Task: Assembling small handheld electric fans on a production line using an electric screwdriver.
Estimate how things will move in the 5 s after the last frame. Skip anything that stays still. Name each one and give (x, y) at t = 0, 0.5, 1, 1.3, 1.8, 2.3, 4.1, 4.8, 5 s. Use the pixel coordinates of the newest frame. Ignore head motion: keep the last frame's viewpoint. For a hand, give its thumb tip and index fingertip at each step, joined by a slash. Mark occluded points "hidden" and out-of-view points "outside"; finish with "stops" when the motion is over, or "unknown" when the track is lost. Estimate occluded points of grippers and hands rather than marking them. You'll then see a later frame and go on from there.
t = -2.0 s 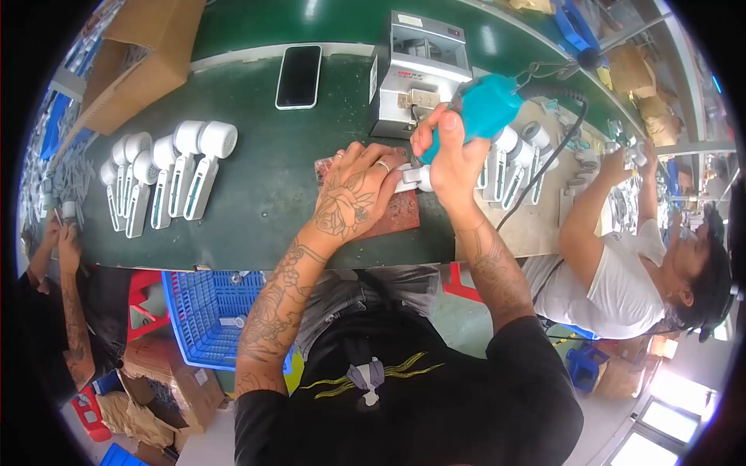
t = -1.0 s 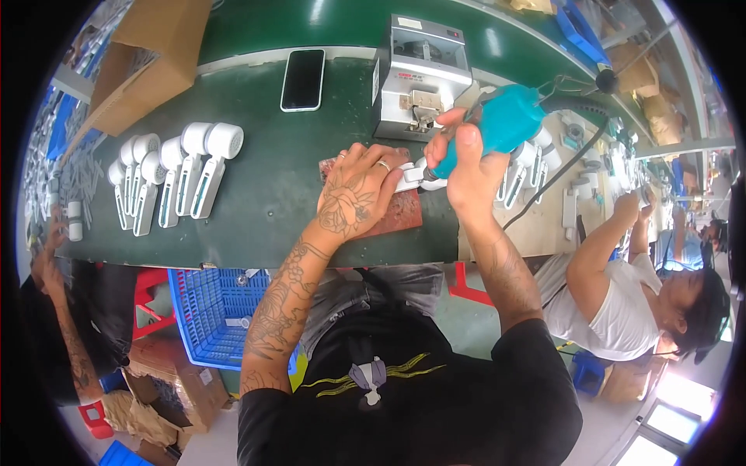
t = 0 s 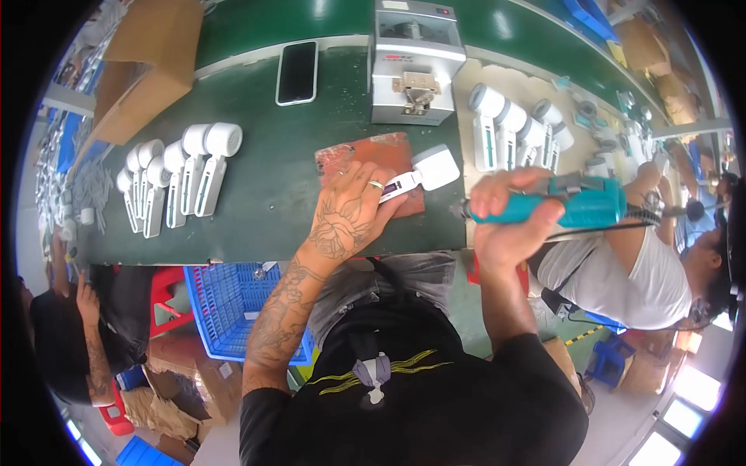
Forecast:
teal electric screwdriver: (554, 206) (528, 202) (514, 210) (504, 207) (500, 205) (505, 209) (493, 204) (536, 244) (545, 244)
white handheld fan with purple stripe: (417, 176) (250, 157) (263, 163) (283, 173) (283, 170) (262, 167) (197, 166) (189, 171) (189, 171)
left hand: (396, 198)/(388, 178) (248, 174)/(276, 181) (272, 186)/(248, 184) (276, 212)/(253, 201) (292, 195)/(266, 180) (267, 188)/(261, 185) (213, 166)/(175, 152) (500, 159)/(470, 137) (483, 155)/(458, 132)
right hand: (566, 218)/(515, 178) (544, 214)/(492, 180) (517, 224)/(474, 191) (511, 223)/(471, 184) (506, 225)/(463, 185) (504, 227)/(466, 188) (494, 218)/(460, 187) (514, 261)/(493, 221) (523, 264)/(505, 221)

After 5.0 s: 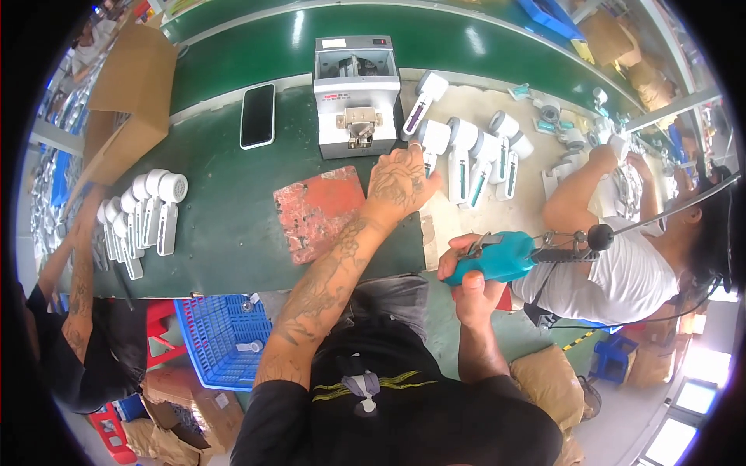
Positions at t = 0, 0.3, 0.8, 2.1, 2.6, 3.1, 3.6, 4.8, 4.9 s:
teal electric screwdriver: (494, 259) (478, 229) (447, 147) (395, 119) (409, 92) (399, 92) (414, 142) (518, 261) (519, 268)
white handheld fan with teal stripe: (430, 151) (395, 190) (372, 209) (367, 193) (366, 191) (365, 189) (365, 193) (185, 201) (185, 201)
left hand: (438, 177)/(413, 157) (380, 206)/(374, 190) (358, 219)/(355, 205) (363, 206)/(350, 180) (359, 203)/(347, 178) (351, 200)/(346, 180) (352, 200)/(348, 180) (452, 193)/(430, 173) (473, 187)/(446, 170)
right hand: (469, 281)/(455, 240) (463, 246)/(444, 209) (451, 150)/(396, 128) (363, 124)/(359, 133) (376, 88)/(367, 97) (369, 91)/(363, 101) (382, 147)/(373, 148) (511, 286)/(475, 241) (512, 293)/(477, 246)

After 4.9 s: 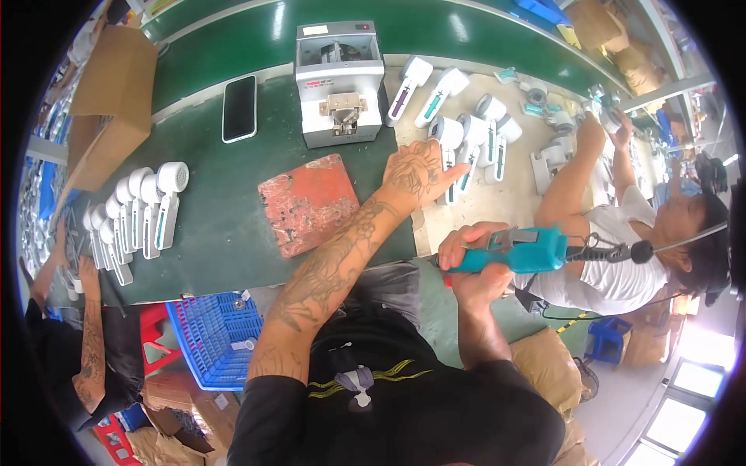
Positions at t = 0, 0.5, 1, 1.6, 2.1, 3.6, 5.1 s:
teal electric screwdriver: (513, 253) (503, 232) (385, 53) (387, 94) (380, 110) (395, 133) (523, 243)
white handheld fan with teal stripe: (446, 155) (394, 173) (349, 186) (349, 185) (351, 187) (346, 185) (180, 210)
left hand: (460, 171)/(432, 155) (383, 189)/(377, 171) (339, 189)/(340, 175) (340, 188)/(340, 174) (340, 188)/(332, 179) (339, 187)/(340, 173) (447, 109)/(435, 92)
right hand: (507, 279)/(467, 231) (500, 250)/(459, 209) (357, 53)/(346, 60) (354, 96)/(345, 104) (348, 118)/(345, 127) (362, 143)/(359, 148) (510, 266)/(478, 226)

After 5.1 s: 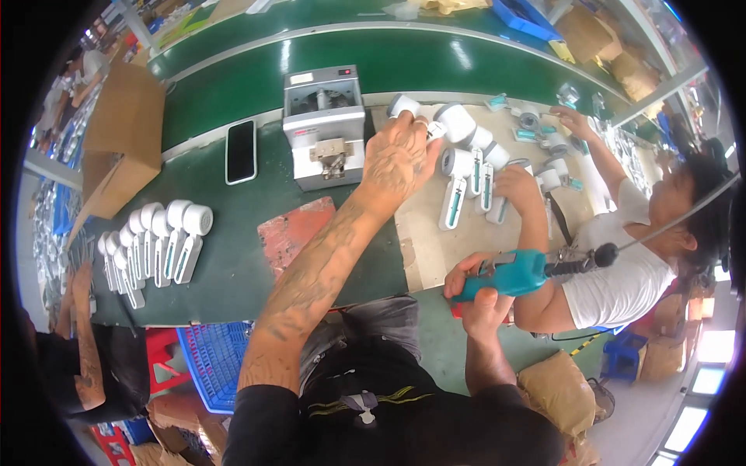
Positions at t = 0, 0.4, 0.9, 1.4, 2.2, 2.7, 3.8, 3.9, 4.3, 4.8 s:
teal electric screwdriver: (506, 276) (449, 226) (363, 104) (364, 146) (359, 170) (391, 162) (371, 157) (372, 156) (364, 167) (359, 175)
white handheld fan with teal stripe: (436, 129) (351, 228) (345, 224) (344, 221) (347, 227) (356, 224) (340, 225) stops
left hand: (436, 145)/(424, 129) (340, 237)/(336, 219) (332, 226)/(333, 212) (332, 225)/(331, 212) (336, 227)/(335, 213) (345, 230)/(342, 211) (337, 231)/(332, 212) stops
right hand: (489, 301)/(464, 261) (442, 236)/(413, 202) (339, 105)/(335, 108) (336, 148)/(330, 151) (348, 173)/(337, 157) (379, 162)/(358, 147) (349, 161)/(342, 151) (351, 160)/(343, 151) (353, 166)/(332, 158) (342, 184)/(329, 164)

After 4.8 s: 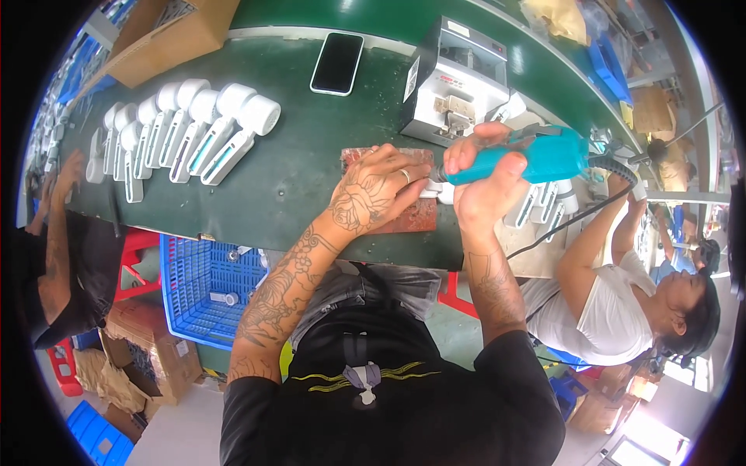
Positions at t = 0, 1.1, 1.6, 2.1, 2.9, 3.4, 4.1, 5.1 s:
teal electric screwdriver: (522, 160) (512, 134) (519, 96) (525, 98) (517, 159) (554, 222) (555, 283) (564, 205)
white handheld fan with teal stripe: (432, 189) (431, 184) (434, 180) (438, 180) (432, 181) (430, 204) (255, 157) (255, 157)
white handheld fan with purple stripe: (505, 112) (505, 112) (505, 112) (505, 112) (505, 112) (505, 112) (509, 110) (463, 189)
left hand: (419, 187)/(424, 173) (429, 195)/(417, 168) (420, 182)/(424, 167) (418, 180)/(423, 167) (418, 182)/(422, 165) (396, 216)/(405, 198) (502, 131)/(500, 127) (434, 193)/(433, 180)
right hand: (524, 165)/(475, 128) (492, 125)/(470, 129) (494, 84)/(478, 85) (503, 84)/(485, 85) (491, 154)/(470, 149) (569, 228)/(518, 191) (548, 302)/(519, 255) (568, 213)/(520, 169)

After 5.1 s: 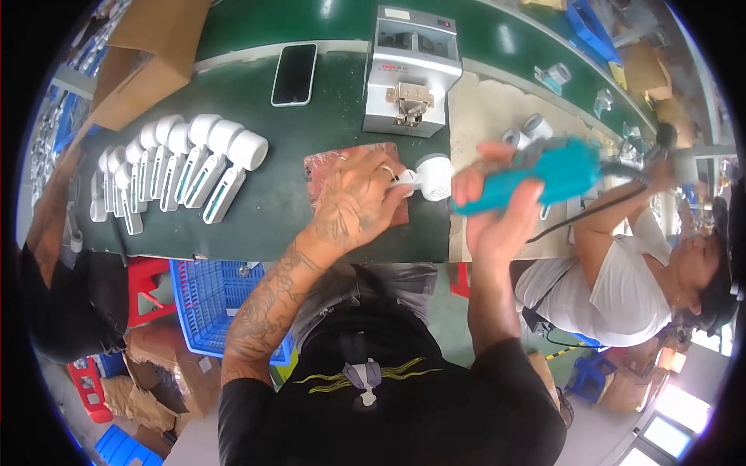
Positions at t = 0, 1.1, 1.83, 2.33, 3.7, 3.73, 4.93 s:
teal electric screwdriver: (534, 179) (478, 107) (532, 120) hidden (493, 79) (494, 78) (469, 135)
white handheld fan with purple stripe: (414, 179) (393, 174) (401, 181) (408, 182) (373, 163) (379, 162) (389, 168)
left hand: (402, 187)/(399, 174) (395, 173)/(394, 159) (418, 184)/(414, 163) (421, 200)/(422, 160) (383, 182)/(392, 161) stops
right hand: (536, 188)/(480, 147) (451, 102)/(430, 101) (544, 98)/(509, 85) unknown

